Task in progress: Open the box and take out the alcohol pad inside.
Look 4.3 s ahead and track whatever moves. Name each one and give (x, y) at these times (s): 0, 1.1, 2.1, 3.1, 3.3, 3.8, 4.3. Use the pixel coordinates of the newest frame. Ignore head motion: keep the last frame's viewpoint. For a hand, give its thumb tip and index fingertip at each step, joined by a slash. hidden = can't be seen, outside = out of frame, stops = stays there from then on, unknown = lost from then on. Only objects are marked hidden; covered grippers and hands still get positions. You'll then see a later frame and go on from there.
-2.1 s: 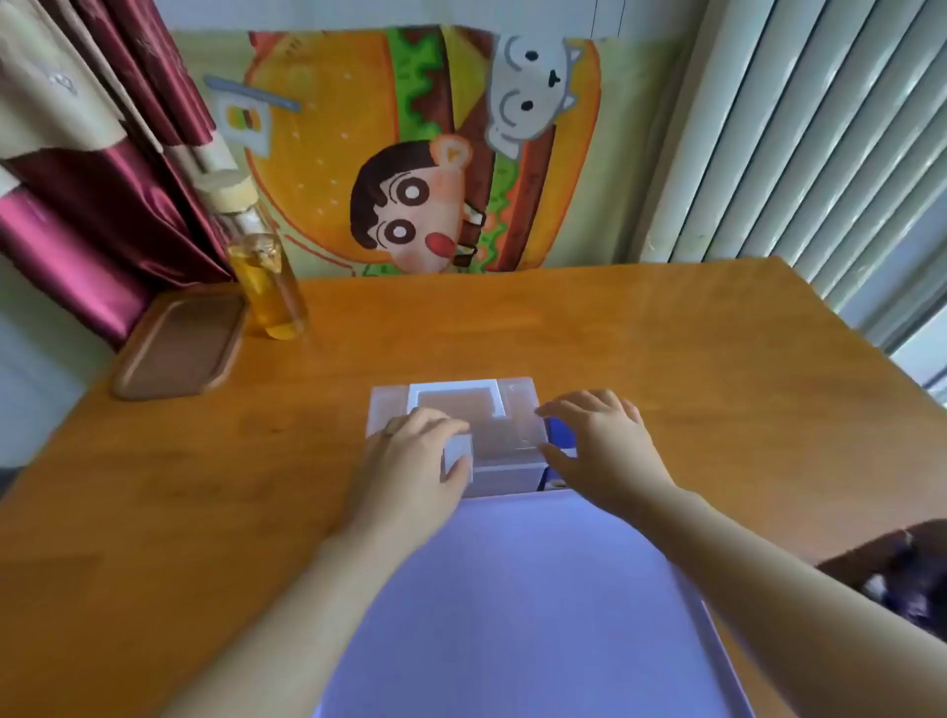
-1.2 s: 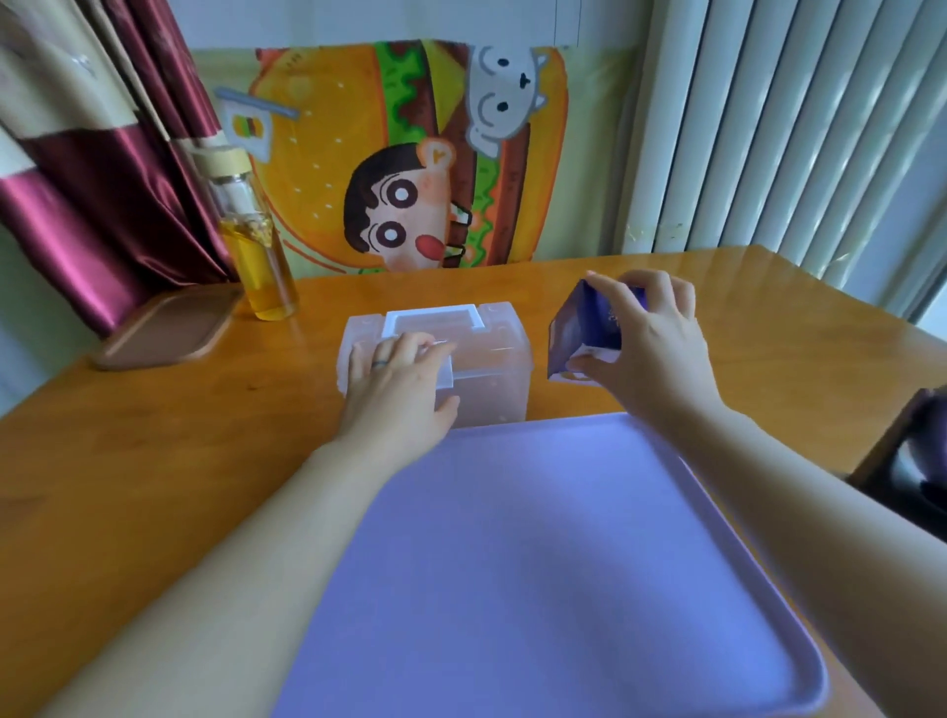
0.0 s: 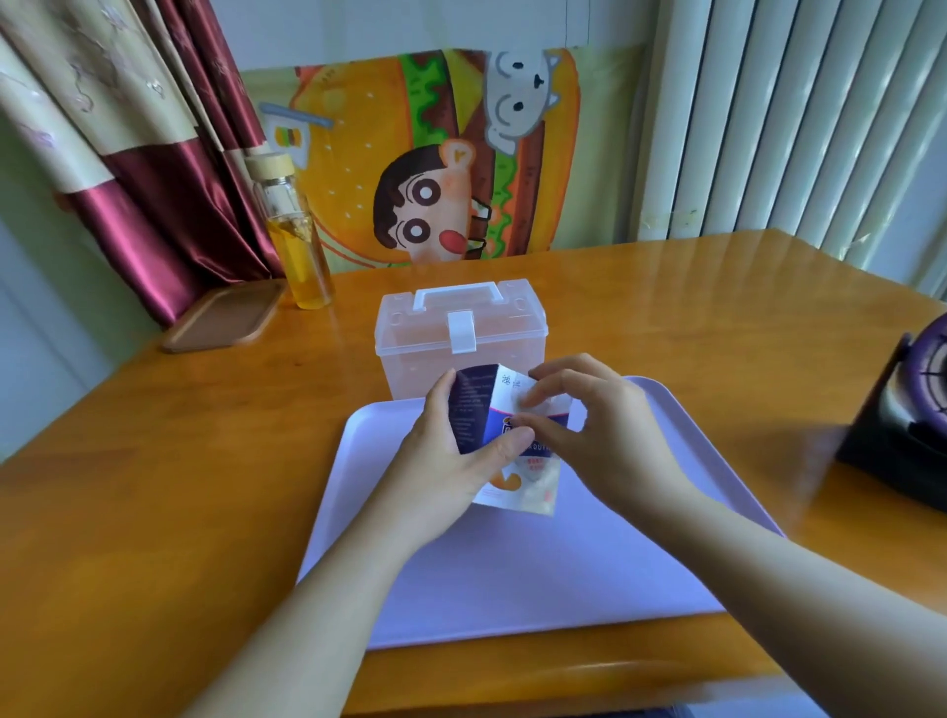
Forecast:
blue and white cardboard box: (511, 441) (519, 453) (529, 434) (507, 434) (507, 433) (505, 419) (502, 423)
left hand: (529, 427)/(494, 376) (514, 440)/(510, 368) (538, 489)/(549, 386) (513, 486)/(510, 358) (498, 488)/(510, 370) (496, 487)/(489, 375) (499, 481)/(487, 359)
right hand: (515, 413)/(523, 404) (553, 355)/(561, 368) (570, 375)/(564, 384) (544, 438)/(527, 375) (578, 401)/(554, 354) (559, 376)/(535, 387) (526, 373)/(515, 386)

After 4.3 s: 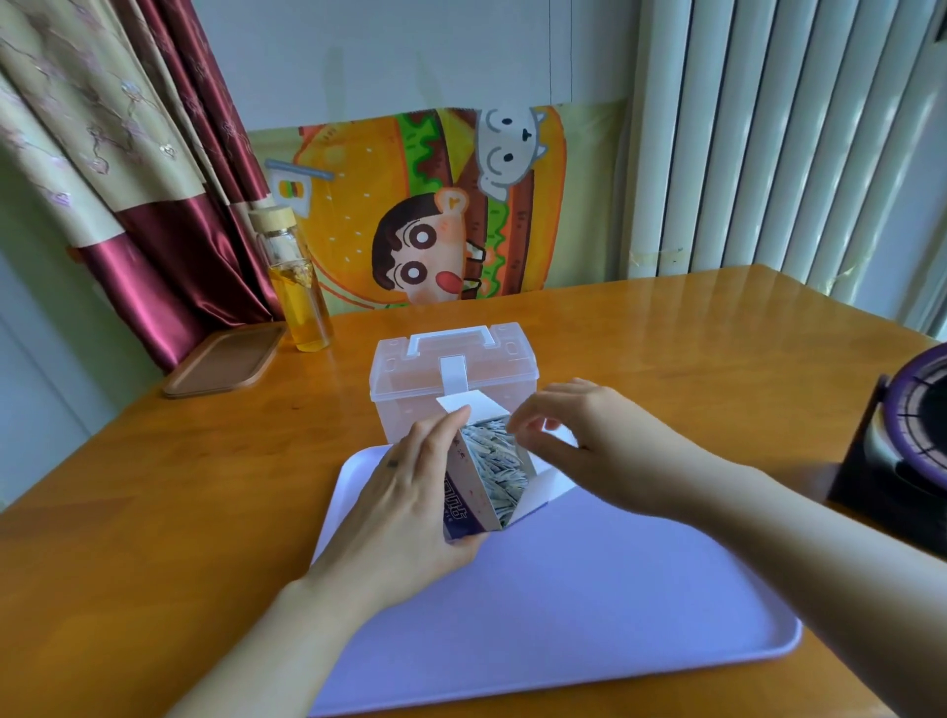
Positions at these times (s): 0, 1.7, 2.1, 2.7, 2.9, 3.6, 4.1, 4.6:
blue and white cardboard box: (491, 474) hidden hidden (422, 447) (400, 431) (433, 429) (445, 454) (459, 481)
thick stack of alcohol pads: hidden hidden (495, 489) (498, 413) (521, 439) (521, 512) stops
right hand: (513, 424)/(503, 435) (479, 470)/(476, 467) (494, 465)/(496, 465) (530, 412)/(530, 425) (540, 445)/(534, 450) (516, 399)/(506, 386) (497, 462)/(453, 432) (507, 469)/(462, 469)

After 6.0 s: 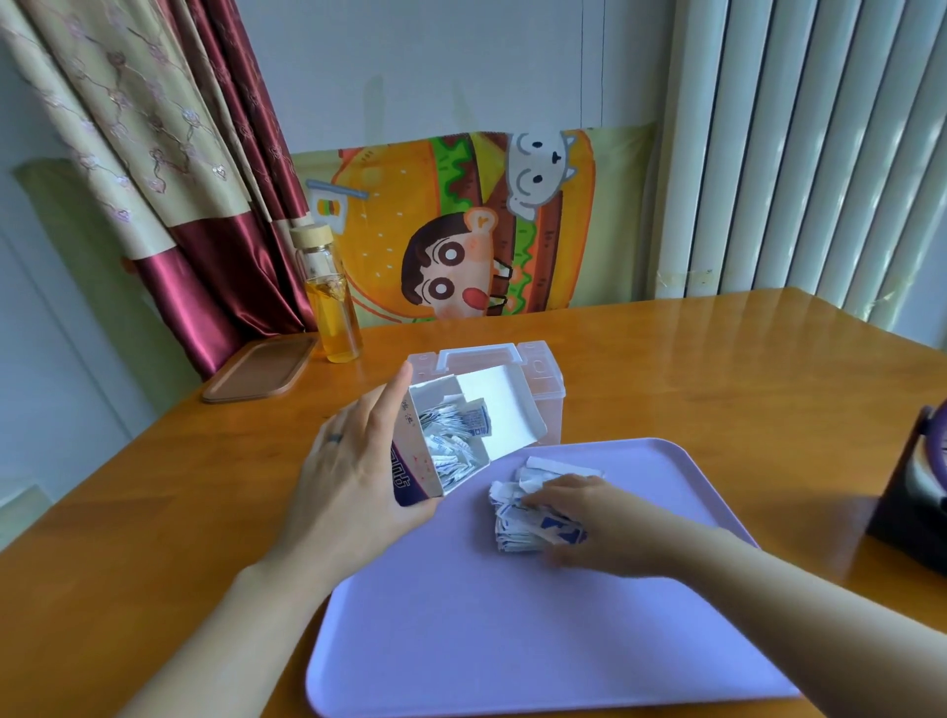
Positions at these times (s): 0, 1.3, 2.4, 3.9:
blue and white cardboard box: (444, 440) (499, 482) (439, 443) (488, 469)
bunch of alcohol pads: (550, 500) (530, 538) (530, 538) hidden
bunch of alcohol pads: hidden (530, 484) (554, 506) hidden
handful of alcohol pads: hidden hidden (454, 465) (506, 499)
left hand: (442, 502)/(407, 361) (517, 510)/(517, 374) (435, 489)/(392, 376) (494, 503)/(503, 407)
right hand: (538, 551)/(512, 488) (562, 465)/(504, 456) (552, 476)/(558, 421) (470, 508)/(460, 494)

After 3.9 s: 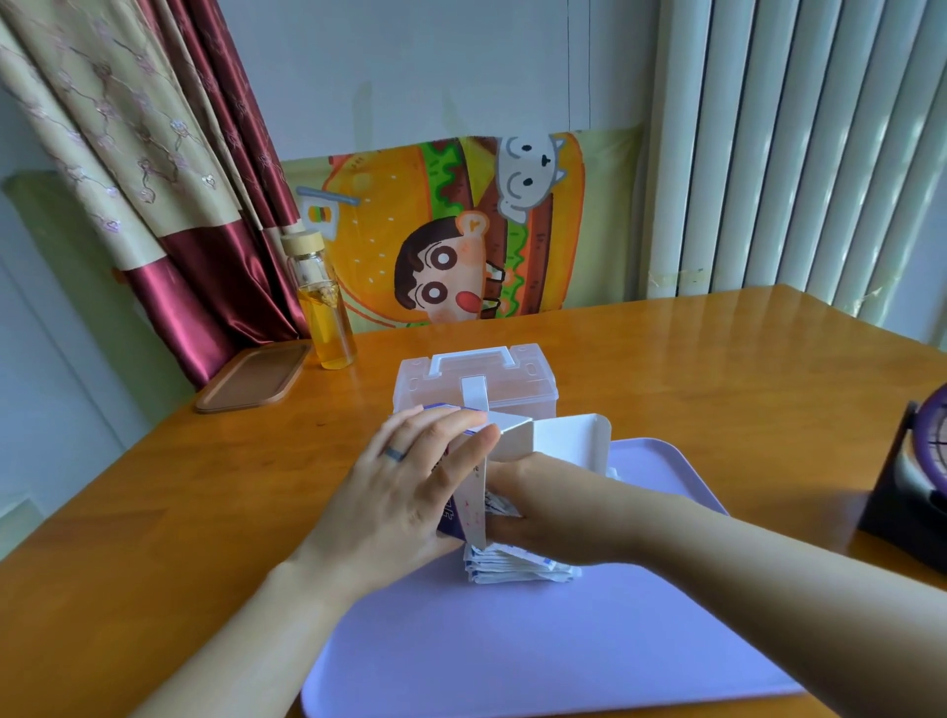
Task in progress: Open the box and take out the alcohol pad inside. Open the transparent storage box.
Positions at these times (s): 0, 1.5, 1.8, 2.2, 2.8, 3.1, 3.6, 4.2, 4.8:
blue and white cardboard box: (481, 474) (463, 405) (547, 360) (630, 374) (639, 403) stops
handful of alcohol pads: (500, 503) (538, 517) stops
left hand: (487, 508)/(494, 411) (504, 460)/(370, 346) (593, 420)/(485, 292) (509, 413)/(486, 361) (493, 416)/(483, 366) (461, 418)/(457, 368) (431, 428)/(442, 370) (431, 410)/(428, 361) (413, 332)/(408, 306)
right hand: (463, 514)/(454, 500) (509, 437)/(498, 412) (573, 374)/(551, 374) (652, 379)/(649, 380) (685, 378)/(705, 390) (575, 385)/(566, 371) (474, 408)/(475, 378) (464, 360)/(460, 353) (482, 331)/(481, 334)

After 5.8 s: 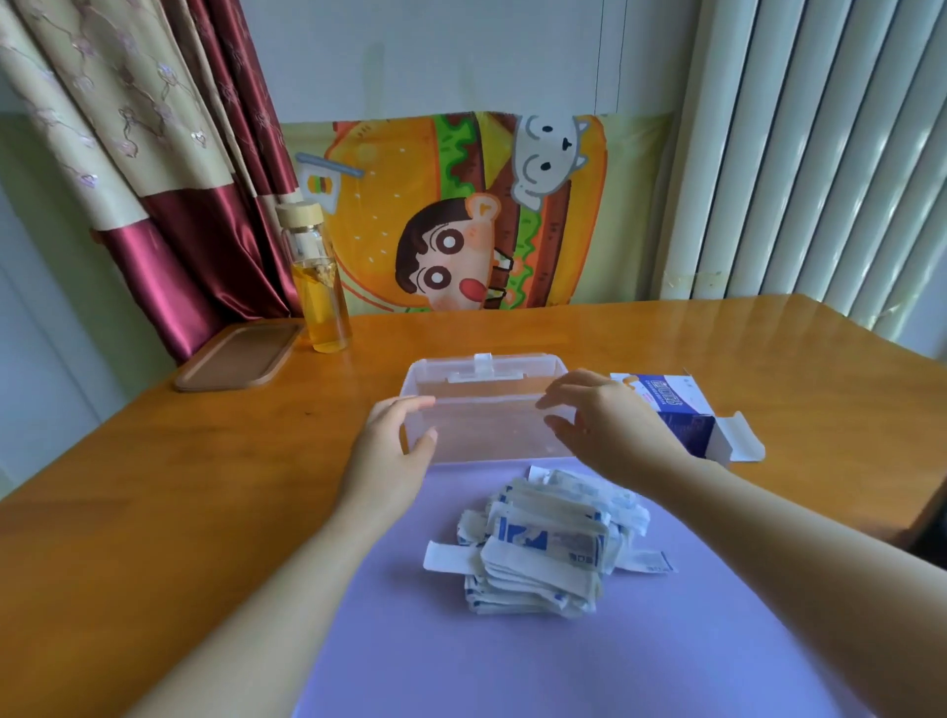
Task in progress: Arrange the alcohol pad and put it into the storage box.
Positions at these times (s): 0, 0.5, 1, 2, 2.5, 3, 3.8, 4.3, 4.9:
handful of alcohol pads: (547, 539) (535, 547) (478, 533) (503, 498) (501, 511) (506, 511) (449, 497) (485, 520) (536, 558)
small stack of blue-printed alcohol pads: hidden hidden (572, 486) (532, 508) (544, 521) (555, 524) (592, 506) (686, 662) (695, 700)
left hand: (428, 427)/(437, 395) (542, 626)/(550, 561) (465, 546)/(444, 554) (516, 489)/(544, 485) (527, 496)/(534, 478) (522, 497)/(539, 490) (475, 495)/(479, 478) (507, 510)/(531, 490) (546, 493)/(602, 519)
right hand: (545, 412)/(532, 403) (560, 561)/(543, 515) (577, 495)/(586, 495) (520, 514)/(495, 508) (526, 515)/(533, 526) (533, 513)/(531, 524) (569, 492)/(557, 494) (661, 677)/(652, 637) (528, 546)/(540, 513)

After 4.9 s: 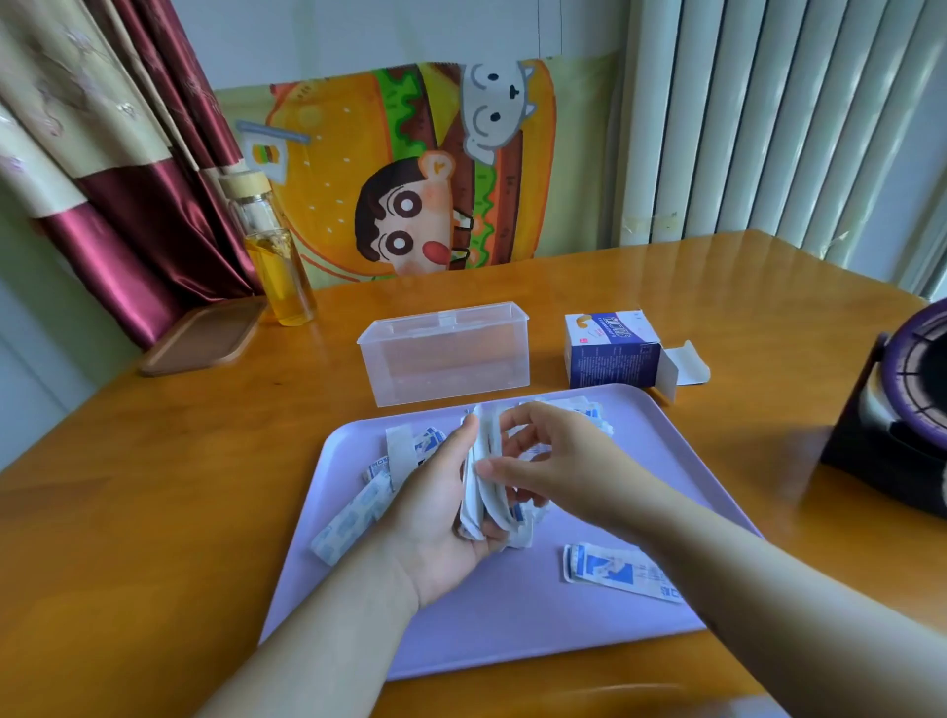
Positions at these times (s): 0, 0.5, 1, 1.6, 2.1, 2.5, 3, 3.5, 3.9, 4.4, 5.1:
handful of alcohol pads: (485, 474) (467, 461) (468, 463) (457, 461) (462, 463) (466, 455) (503, 466) (493, 480) (503, 487) (523, 483) (631, 567)
few pale alcohol pads: hidden hidden (488, 413) (500, 426) (523, 428) (647, 461) (680, 527) (680, 527) (680, 527) (680, 527) hidden
left hand: (490, 414)/(541, 430) (505, 443)/(521, 429) (504, 452)/(503, 421) (485, 440)/(492, 426) (490, 444)/(492, 433) (490, 439)/(500, 424) (538, 461)/(548, 445) (518, 454)/(540, 449) (519, 451)/(551, 449) (522, 441)/(552, 453) (631, 576)/(638, 549)
right hand: (474, 461)/(488, 434) (480, 480)/(471, 421) (490, 450)/(480, 431) (500, 426)/(492, 437) (488, 442)/(506, 454) (628, 465)/(643, 440) (572, 440)/(574, 414) (530, 439)/(558, 443) (514, 449)/(531, 451) (516, 450)/(522, 438) (631, 594)/(615, 537)

